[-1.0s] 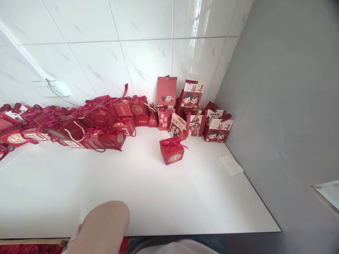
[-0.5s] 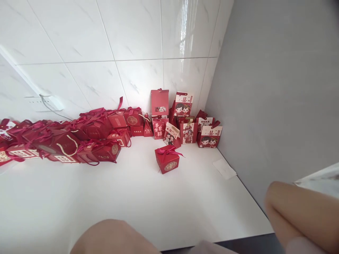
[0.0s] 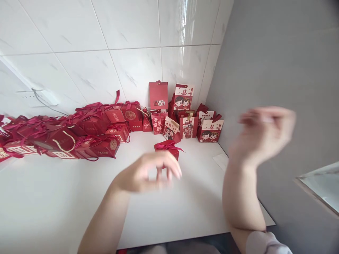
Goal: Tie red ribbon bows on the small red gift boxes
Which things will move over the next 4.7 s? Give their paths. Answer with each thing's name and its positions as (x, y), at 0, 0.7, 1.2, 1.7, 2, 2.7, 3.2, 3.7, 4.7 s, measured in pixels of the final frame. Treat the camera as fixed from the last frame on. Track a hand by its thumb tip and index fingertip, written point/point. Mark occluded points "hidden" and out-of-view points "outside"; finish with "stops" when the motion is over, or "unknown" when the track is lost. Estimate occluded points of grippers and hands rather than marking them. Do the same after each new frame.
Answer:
red gift box with gold emblem and ribbon bow: (167, 150) (167, 151) (158, 152) (163, 151) (161, 152) (160, 153) (160, 151) stops
left hand: (171, 184)/(176, 181) (166, 161)/(154, 136) (150, 151)/(153, 145) (155, 155)/(156, 145) (154, 154)/(156, 144) stops

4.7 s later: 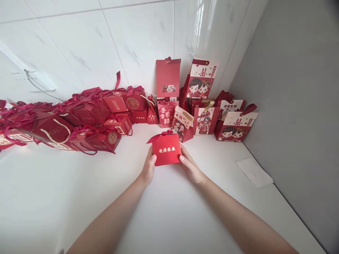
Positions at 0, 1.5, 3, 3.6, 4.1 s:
red gift box with gold emblem and ribbon bow: (166, 149) (158, 143) (167, 146) (157, 139) (164, 150)
left hand: (155, 153)/(161, 143) (141, 144)/(160, 143) (148, 144)/(174, 152) (145, 144)/(159, 142) (148, 149)/(155, 147)
right hand: (179, 155)/(175, 140) (178, 156)/(174, 141) (175, 157)/(175, 162) (184, 148)/(174, 147) (177, 155)/(172, 148)

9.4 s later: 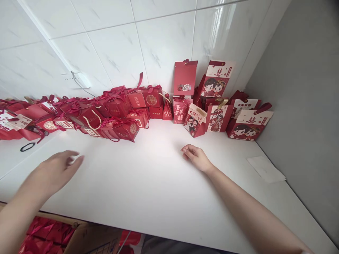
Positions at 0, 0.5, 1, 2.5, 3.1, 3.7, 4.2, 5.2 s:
red gift box with ribbon bow and cord handles: (126, 130) (127, 129) (143, 137) (185, 161) (178, 163) (179, 165) stops
left hand: (94, 153)/(89, 149) (134, 129)/(114, 124) (139, 144)/(140, 127) (174, 157)/(171, 164) (167, 145)/(174, 147) (174, 165)/(168, 168) (170, 163)/(164, 170) (171, 153)/(170, 156)
right hand: (183, 149)/(183, 153) (183, 149)/(182, 152) (183, 148)/(183, 152) (174, 184)/(171, 178) (186, 185)/(179, 182) (192, 186)/(185, 176) (196, 157)/(196, 161) (194, 162)/(195, 163)

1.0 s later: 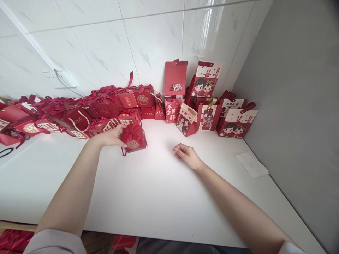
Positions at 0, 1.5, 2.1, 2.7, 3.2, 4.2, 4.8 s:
red gift box with ribbon bow and cord handles: (134, 138) (176, 162) (169, 164) (169, 166) (170, 167) (171, 167) (172, 170)
left hand: (129, 146)/(130, 129) (165, 158)/(162, 166) (158, 146)/(165, 147) (164, 166)/(159, 169) (161, 164)/(155, 172) (161, 154)/(161, 157) (161, 162)/(162, 161)
right hand: (174, 149)/(174, 152) (165, 185)/(162, 180) (176, 186)/(169, 184) (181, 187)/(174, 177) (186, 157)/(187, 161) (184, 162)/(185, 164) (186, 164)/(187, 163)

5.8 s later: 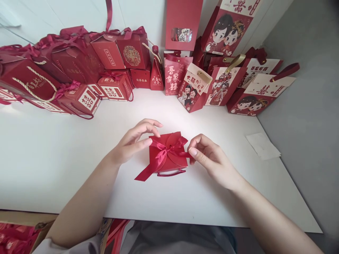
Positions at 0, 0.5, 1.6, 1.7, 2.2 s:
red gift box with ribbon bow and cord handles: (168, 153) (169, 153) (170, 156) (171, 157) (172, 163)
left hand: (152, 139)/(157, 138) (161, 144)/(148, 152) (170, 155)/(170, 154) (170, 156)/(171, 156) (157, 169)/(144, 173)
right hand: (189, 149)/(191, 153) (188, 150)/(188, 150) (190, 151)/(185, 135) (191, 150)/(185, 135) (187, 159)/(193, 161)

